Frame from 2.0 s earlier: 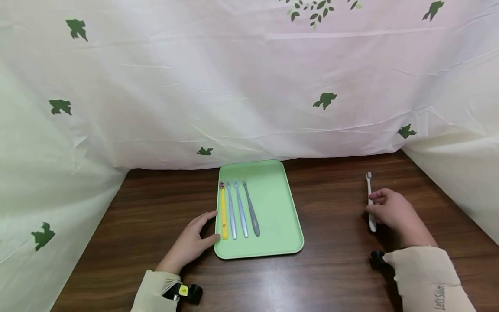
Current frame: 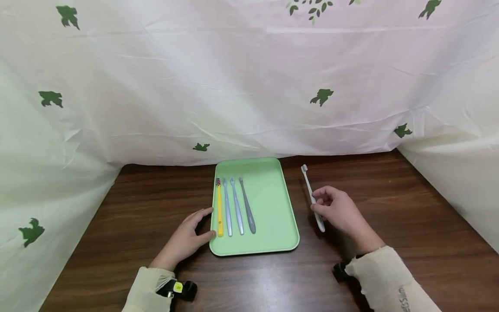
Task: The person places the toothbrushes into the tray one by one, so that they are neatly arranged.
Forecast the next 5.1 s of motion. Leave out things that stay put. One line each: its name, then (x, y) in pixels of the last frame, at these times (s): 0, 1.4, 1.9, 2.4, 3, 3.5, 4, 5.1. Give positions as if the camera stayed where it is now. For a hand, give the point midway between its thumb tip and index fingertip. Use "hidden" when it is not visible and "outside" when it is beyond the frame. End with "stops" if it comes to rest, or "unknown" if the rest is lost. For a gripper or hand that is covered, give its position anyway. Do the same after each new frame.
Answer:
light gray toothbrush: (313, 198) (278, 199) (270, 201) (264, 200) (260, 202) stops
right hand: (317, 203) (282, 204) (274, 206) (268, 205) (264, 207) (262, 207) (262, 207) (278, 208)

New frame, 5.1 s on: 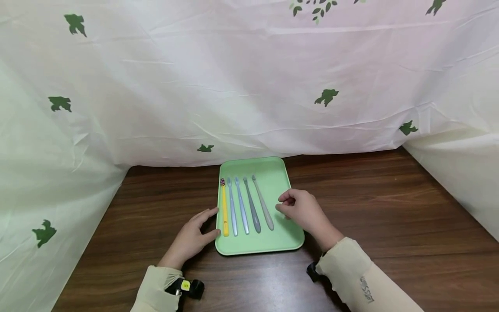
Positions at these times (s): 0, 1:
right hand: (282, 207) (296, 208)

